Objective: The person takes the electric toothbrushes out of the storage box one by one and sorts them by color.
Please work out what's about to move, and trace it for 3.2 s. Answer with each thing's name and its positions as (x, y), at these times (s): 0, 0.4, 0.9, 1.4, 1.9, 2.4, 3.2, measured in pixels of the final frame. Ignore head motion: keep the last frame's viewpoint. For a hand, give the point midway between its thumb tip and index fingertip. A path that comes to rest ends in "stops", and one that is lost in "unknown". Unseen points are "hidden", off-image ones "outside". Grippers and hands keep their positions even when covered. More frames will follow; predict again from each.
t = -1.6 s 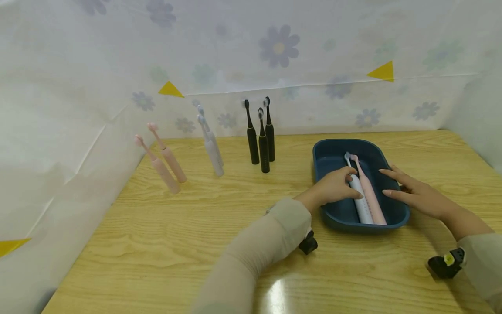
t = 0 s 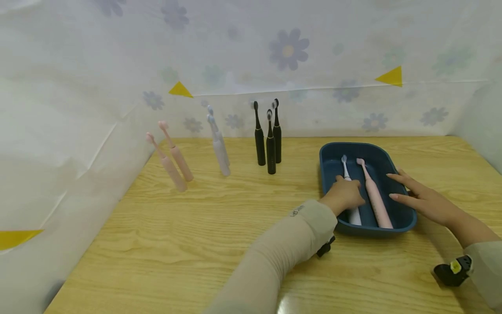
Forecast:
white electric toothbrush: (351, 194) (353, 190) (360, 180) (360, 173) (351, 166) (330, 160) (288, 160)
left hand: (366, 194) (367, 192) (372, 178) (371, 171) (359, 161) (333, 158) (293, 165)

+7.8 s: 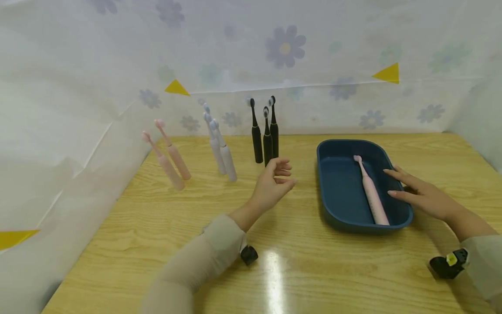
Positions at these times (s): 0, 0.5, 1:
left hand: (296, 169) (335, 171) (335, 155)

